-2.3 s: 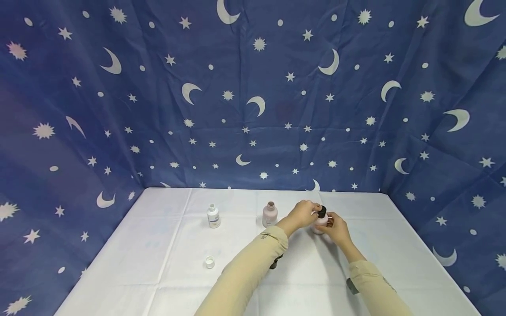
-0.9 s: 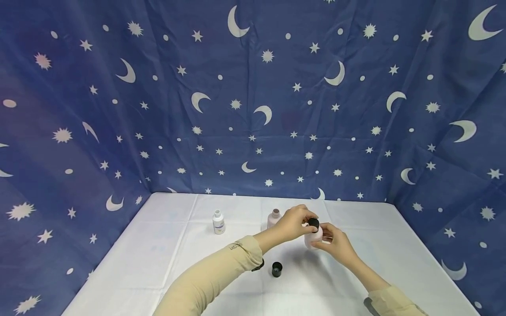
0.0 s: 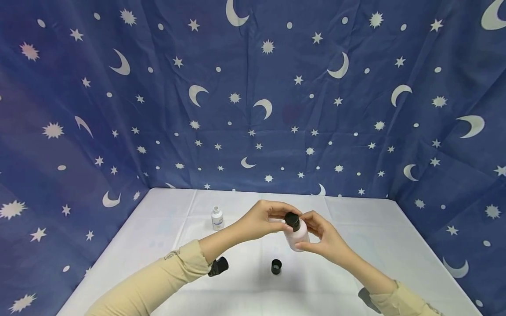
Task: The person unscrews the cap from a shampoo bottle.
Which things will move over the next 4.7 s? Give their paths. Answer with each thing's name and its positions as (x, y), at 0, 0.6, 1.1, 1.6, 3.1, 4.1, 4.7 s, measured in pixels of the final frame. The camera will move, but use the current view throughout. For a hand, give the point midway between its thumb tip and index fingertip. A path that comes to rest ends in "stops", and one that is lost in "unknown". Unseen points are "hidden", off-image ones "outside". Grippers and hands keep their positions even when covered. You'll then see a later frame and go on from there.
pale pink shampoo bottle: (297, 236) (274, 248) (279, 233) (275, 219) (272, 228) (272, 224) (273, 228)
black bottle cap: (293, 221) (274, 223) (278, 213) (271, 202) (273, 208) (270, 201) (272, 207)
left hand: (296, 222) (279, 222) (281, 212) (277, 202) (273, 203) (276, 201) (269, 194)
right hand: (294, 232) (273, 237) (276, 227) (273, 213) (270, 220) (271, 215) (271, 221)

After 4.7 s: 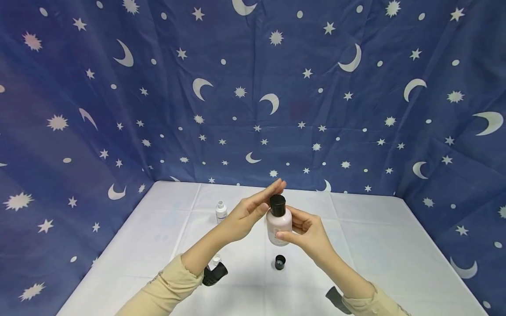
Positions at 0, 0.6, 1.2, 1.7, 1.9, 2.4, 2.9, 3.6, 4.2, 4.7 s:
left hand: (275, 193) (281, 207) (282, 210) (277, 199) (277, 201) (276, 211) (279, 203) (274, 203) (279, 206) (274, 189)

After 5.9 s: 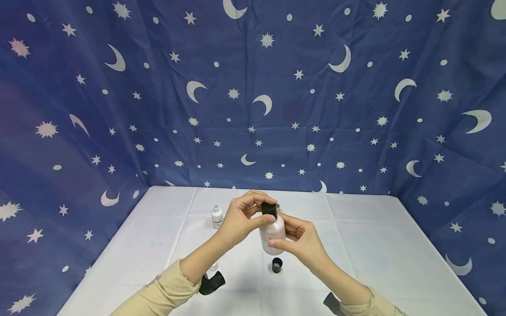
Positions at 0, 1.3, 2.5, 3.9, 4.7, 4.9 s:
left hand: (275, 210) (272, 214) (269, 205) (267, 201) (266, 213) (268, 210)

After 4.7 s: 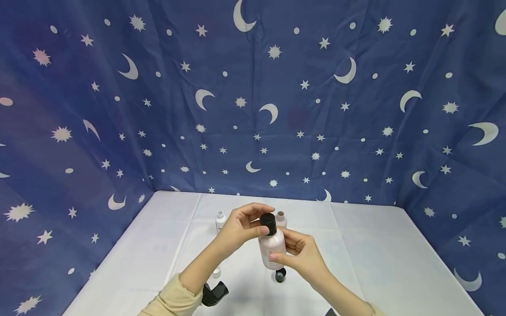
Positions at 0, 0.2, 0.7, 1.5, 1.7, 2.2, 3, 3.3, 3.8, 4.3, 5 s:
pale pink shampoo bottle: (272, 249) (272, 250) (275, 248) (274, 250) (274, 250) (275, 249) (282, 244) (284, 243) (290, 241) (296, 236) (308, 231)
black bottle cap: (268, 224) (268, 223) (271, 223) (269, 222) (268, 220) (267, 218) (263, 221) (263, 224) (267, 233) (272, 233) (278, 235)
left hand: (271, 220) (274, 216) (272, 209) (278, 220) (277, 219) (272, 215) (265, 220) (264, 222) (269, 232) (275, 232) (279, 238)
right hand: (269, 240) (269, 241) (271, 240) (271, 241) (271, 241) (272, 241) (278, 238) (281, 237) (288, 235) (294, 230) (305, 226)

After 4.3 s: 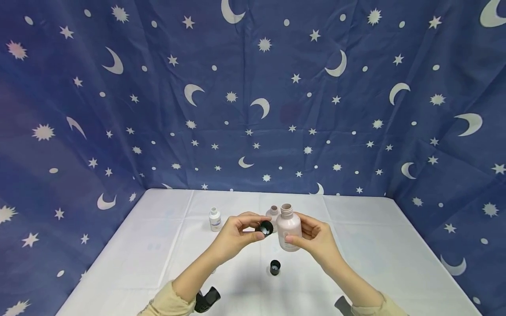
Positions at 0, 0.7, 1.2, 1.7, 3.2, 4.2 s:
pale pink shampoo bottle: (289, 231) (301, 225) (311, 221) (317, 214) (323, 220) (323, 223)
black bottle cap: (265, 228) (271, 230) (281, 238) (297, 242) (330, 257) (332, 265)
left hand: (268, 227) (272, 233) (283, 239) (299, 244) (331, 258) (333, 271)
right hand: (287, 225) (297, 221) (308, 217) (314, 212) (322, 215) (322, 220)

